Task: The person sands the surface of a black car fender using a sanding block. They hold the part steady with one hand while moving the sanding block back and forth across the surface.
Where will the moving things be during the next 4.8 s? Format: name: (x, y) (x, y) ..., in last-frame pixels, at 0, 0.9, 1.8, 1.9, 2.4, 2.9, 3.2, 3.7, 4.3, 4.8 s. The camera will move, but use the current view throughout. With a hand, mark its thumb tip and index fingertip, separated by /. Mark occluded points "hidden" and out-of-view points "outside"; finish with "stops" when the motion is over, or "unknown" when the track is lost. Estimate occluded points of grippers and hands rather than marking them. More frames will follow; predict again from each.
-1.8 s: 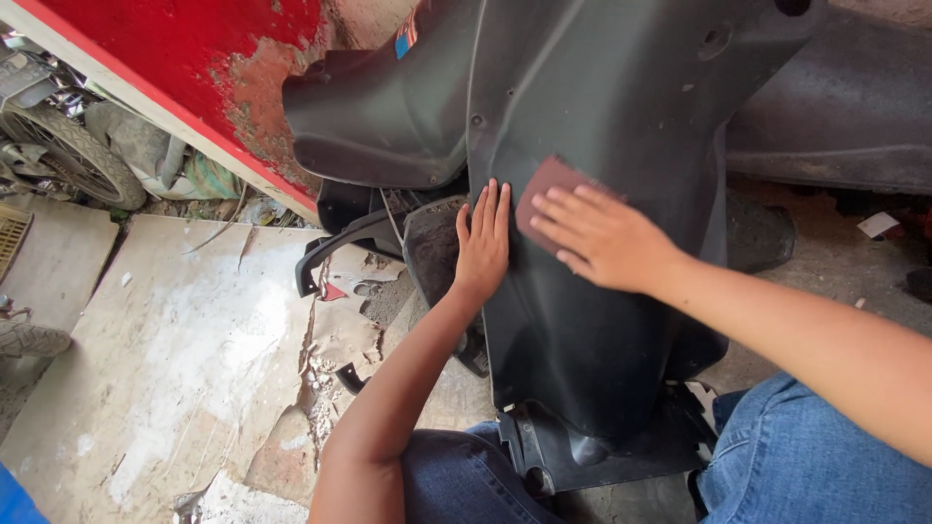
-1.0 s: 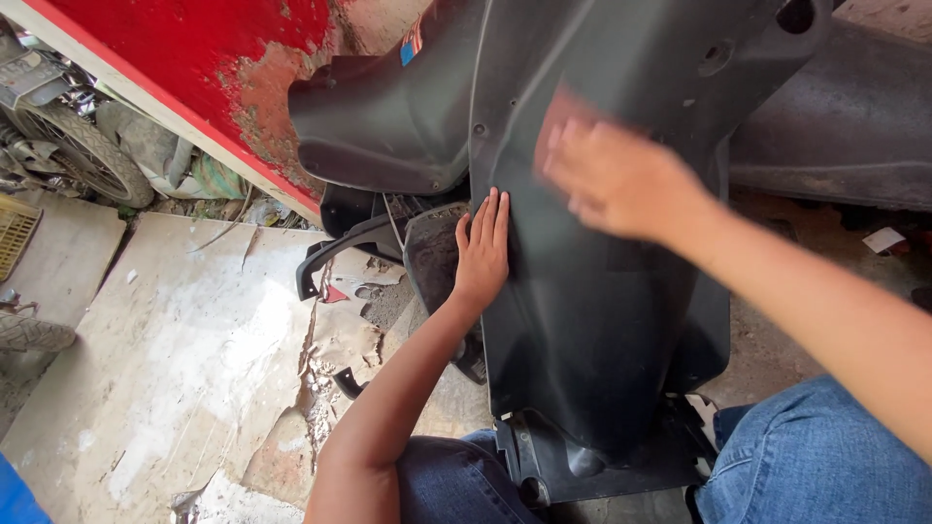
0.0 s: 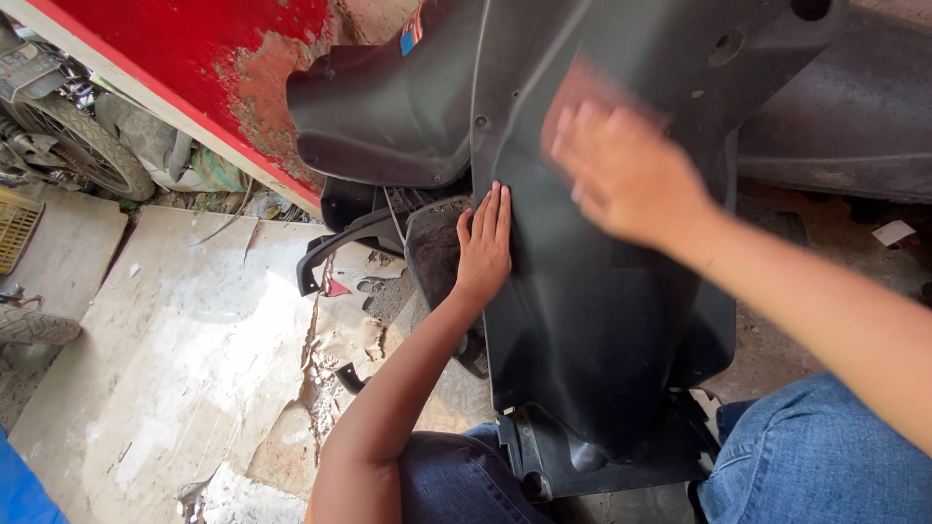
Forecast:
reddish-brown sandpaper piece: (600, 119) (619, 154) (604, 289) (600, 318) (607, 303) (616, 248) (623, 184) (601, 240) (629, 209) (623, 200)
right hand: (580, 190)/(562, 140) (597, 228)/(572, 182) (619, 320)/(584, 297) (628, 345)/(588, 327) (636, 322)/(593, 310) (627, 298)/(595, 269) (632, 239)/(594, 201) (621, 298)/(581, 249) (634, 262)/(601, 206) (622, 279)/(592, 214)

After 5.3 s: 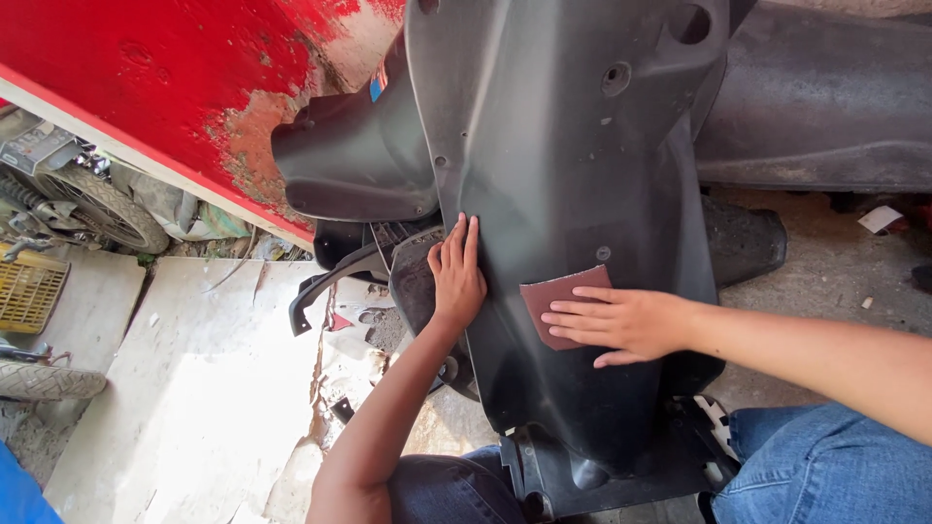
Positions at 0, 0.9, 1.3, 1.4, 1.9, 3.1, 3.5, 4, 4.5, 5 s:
reddish-brown sandpaper piece: (569, 307) (560, 318) (544, 280) (552, 172) (538, 237) (525, 293) (533, 171) (527, 150) (527, 151) (518, 250)
left hand: (469, 264)/(468, 218) (470, 266)/(471, 222) (469, 268)/(463, 221) (470, 269)/(463, 221) (471, 271)/(460, 222) (473, 268)/(452, 220) (462, 264)/(424, 223) (462, 253)/(435, 224) (456, 252)/(438, 225) (453, 252)/(439, 225)
right hand: (591, 365)/(554, 331) (563, 363)/(530, 344) (535, 318)/(500, 291) (520, 229)/(488, 194) (511, 269)/(481, 240) (507, 325)/(477, 288) (489, 209)/(473, 160) (483, 190)/(459, 144) (481, 202)/(455, 157) (496, 281)/(463, 251)

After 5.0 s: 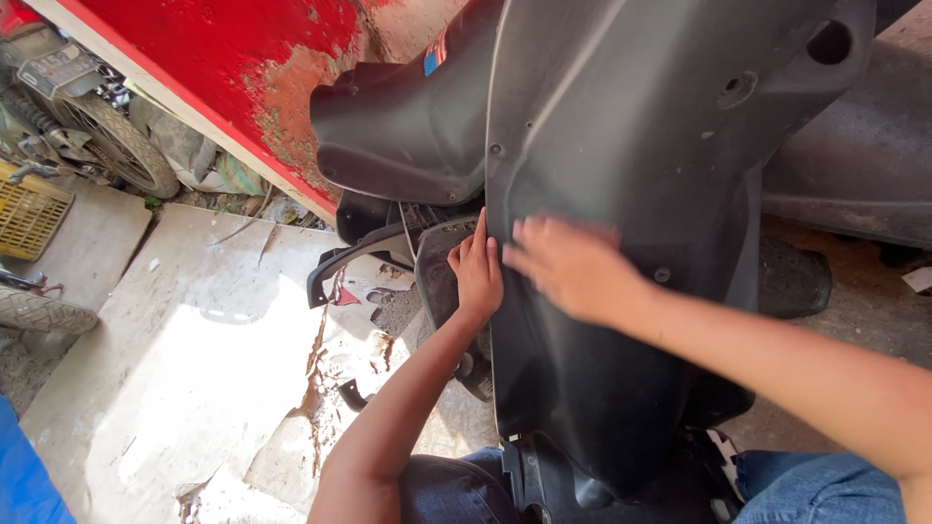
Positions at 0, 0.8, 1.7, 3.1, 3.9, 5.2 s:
reddish-brown sandpaper piece: (569, 252) (637, 128) (603, 225) (644, 231) (628, 232) (583, 259)
right hand: (540, 280)/(513, 243) (569, 168)/(556, 113) (561, 268)/(539, 223) (609, 277)/(601, 226) (593, 297)/(582, 244) (569, 304)/(544, 268)

